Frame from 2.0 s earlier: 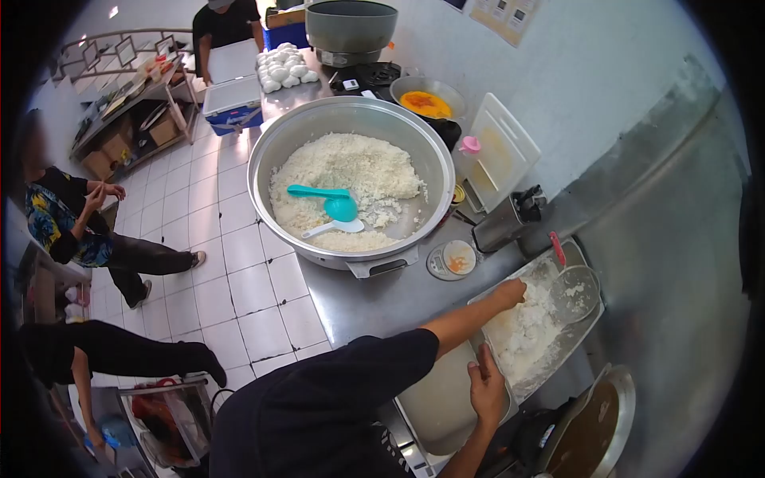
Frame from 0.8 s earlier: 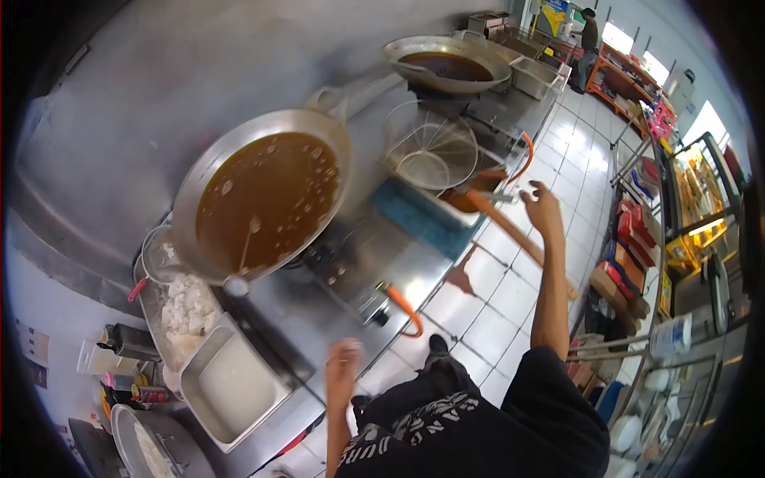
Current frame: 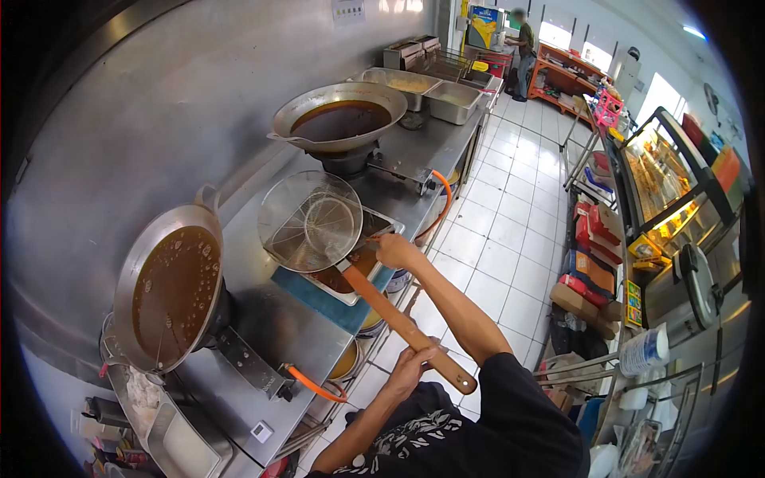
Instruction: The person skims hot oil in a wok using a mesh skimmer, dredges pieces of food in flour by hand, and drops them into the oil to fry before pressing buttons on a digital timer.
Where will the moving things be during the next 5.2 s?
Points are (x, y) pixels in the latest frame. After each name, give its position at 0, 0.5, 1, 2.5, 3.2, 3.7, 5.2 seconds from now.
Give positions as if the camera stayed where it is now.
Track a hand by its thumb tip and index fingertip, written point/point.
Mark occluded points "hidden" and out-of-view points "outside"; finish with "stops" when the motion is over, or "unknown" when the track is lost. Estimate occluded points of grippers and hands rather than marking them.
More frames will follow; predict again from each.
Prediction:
small fine-mesh skimmer with metal handle: (330, 226) (351, 150) (195, 207) (164, 329) (169, 306) (181, 221) (171, 301)
large wire spider strainer with wooden handle: (311, 221) (305, 237) (274, 247) (274, 247) (274, 247) (274, 247) (264, 307)
left hand: (433, 347)/(439, 342) (437, 341)/(442, 337) (400, 366)/(401, 359) (353, 476)/(353, 474) (329, 411)/(332, 404) (415, 350)/(436, 343) (315, 466)/(324, 457)
right hand: (382, 253)/(387, 256) (418, 224)/(410, 223) (262, 227)/(258, 228) (189, 312)/(184, 309) (205, 278)/(206, 279) (202, 229)/(207, 228) (204, 267)/(204, 268)

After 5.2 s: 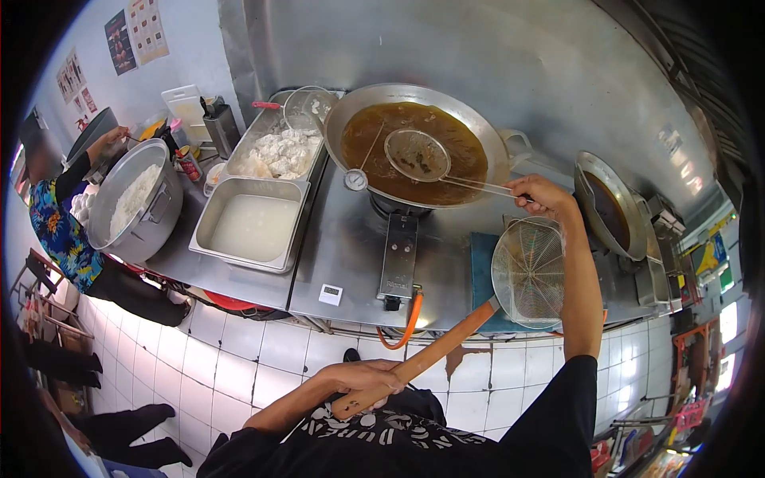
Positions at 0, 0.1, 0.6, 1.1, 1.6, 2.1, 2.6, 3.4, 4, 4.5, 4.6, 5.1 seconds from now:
small fine-mesh skimmer with metal handle: (417, 155) (429, 142) (462, 141) (530, 147) (555, 251) (581, 193) (463, 112) (396, 139) (394, 171) (427, 139) (428, 136) (446, 131)
large wire spider strainer with wooden handle: (535, 272) (537, 273) (534, 280) (532, 280) (524, 262) (511, 264) (499, 257) (503, 262) (506, 270) stops
left hand: (402, 385)/(406, 384) (397, 388)/(404, 384) (368, 396)/(378, 391) (335, 397)/(344, 396) (333, 382)/(340, 381) (345, 382)/(354, 382) (344, 381)/(357, 382) (343, 387)/(355, 380) (347, 391)/(356, 392) (349, 390)/(359, 388) (345, 393)/(358, 393) (350, 391)/(363, 385)
right hand: (516, 194)/(503, 189) (523, 191)/(510, 185) (522, 191)/(515, 184) (580, 240)/(573, 235) (576, 317)/(581, 302) (608, 289)/(608, 280) (507, 150)/(509, 148) (467, 171)/(458, 163) (499, 193)/(485, 189) (525, 187)/(513, 182) (524, 185)/(513, 178) (531, 191)/(523, 184)

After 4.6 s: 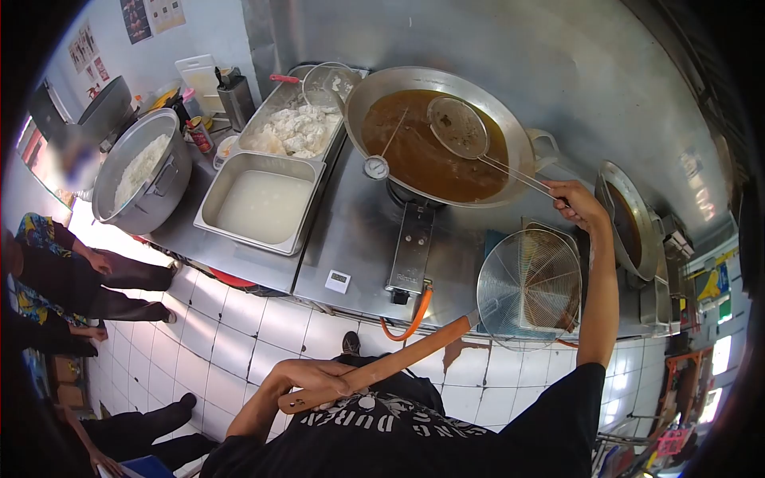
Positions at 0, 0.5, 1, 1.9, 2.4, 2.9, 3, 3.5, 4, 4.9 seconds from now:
small fine-mesh skimmer with metal handle: (458, 128) (476, 125) (592, 204) (610, 214) (501, 113) (446, 131) (440, 132) (409, 150) (429, 160) (594, 221)
left hand: (347, 392)/(359, 391) (353, 392)/(366, 383) (345, 386)/(353, 385) (347, 379)/(354, 377) (343, 380)/(351, 380) (349, 381)/(362, 378) (348, 380)/(362, 371) (347, 385)/(360, 381) (349, 391)/(362, 387) (343, 384)/(353, 381)
right hand: (552, 193)/(541, 184) (558, 200)/(550, 191) (620, 309)/(623, 294) (617, 321)/(619, 307) (544, 161)/(545, 158) (509, 176)/(503, 172) (507, 176)/(497, 169) (498, 195)/(484, 185) (539, 204)/(523, 196) (614, 317)/(618, 302)

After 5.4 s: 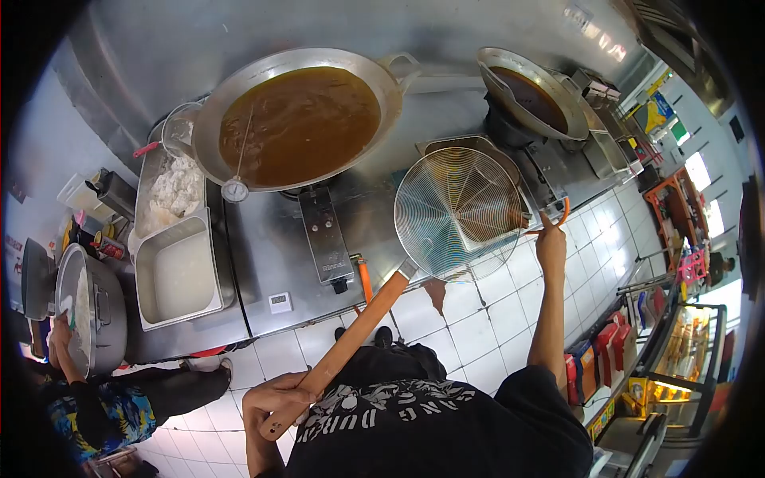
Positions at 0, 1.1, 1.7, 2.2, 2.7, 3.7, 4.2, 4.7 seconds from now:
small fine-mesh skimmer with metal handle: (493, 174) (280, 105) (253, 160) (281, 136) (325, 47) (248, 151) (279, 145) (324, 95)
large wire spider strainer with wooden handle: (458, 214) (427, 226) (436, 222) (438, 222) (435, 222) (431, 213) (443, 211) (447, 214)
right hand: (547, 233)/(545, 214) (331, 133)/(337, 128) (364, 142)/(351, 139) (412, 125)/(397, 125) (392, 66)/(393, 63) (353, 127)/(339, 128) (413, 122)/(398, 123) (430, 108)/(419, 103)

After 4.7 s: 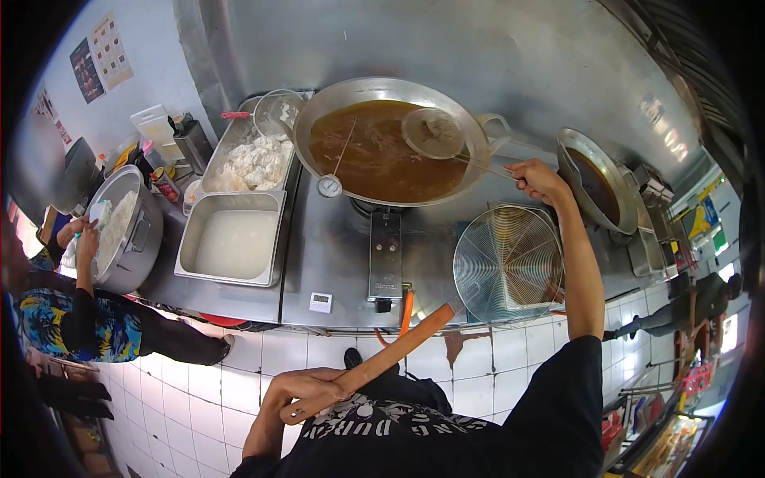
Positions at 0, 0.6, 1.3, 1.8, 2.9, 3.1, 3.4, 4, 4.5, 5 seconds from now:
small fine-mesh skimmer with metal handle: (433, 134) (456, 120) (547, 243) (568, 178) (375, 159) (374, 168) (381, 169) (450, 130) (552, 217) (554, 235)
left hand: (343, 395)/(355, 390) (343, 396)/(356, 389) (339, 387)/(347, 385) (340, 387)/(352, 385) (343, 385)/(357, 374) (342, 387)/(356, 377) (344, 391)/(356, 382) (346, 393)/(357, 387) (344, 393)/(349, 388) (344, 391)/(350, 387)
right hand: (517, 175)/(508, 167) (539, 193)/(530, 184) (581, 301)/(581, 284) (603, 279)/(606, 266) (466, 181)/(453, 176) (482, 179)/(468, 174) (497, 185)/(484, 183) (541, 197)/(531, 191) (587, 298)/(590, 283) (585, 311)/(586, 295)

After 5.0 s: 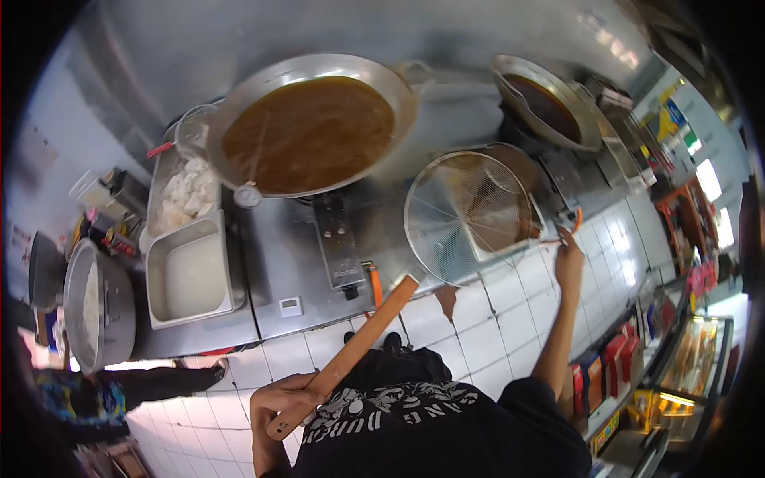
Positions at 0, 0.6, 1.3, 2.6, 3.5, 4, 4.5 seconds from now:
small fine-mesh skimmer with metal handle: (508, 171) (366, 55) (289, 155) (464, 101) (477, 82) (338, 74) (283, 128)
large wire spider strainer with wooden handle: (467, 217) (450, 222) (446, 220) (454, 223) (441, 226) stops
right hand: (565, 246)/(562, 228) (445, 87)/(444, 80) (407, 132)/(393, 127) (564, 193)/(559, 183) (562, 187)/(555, 170) (403, 90)/(405, 90) (363, 133)/(353, 128)

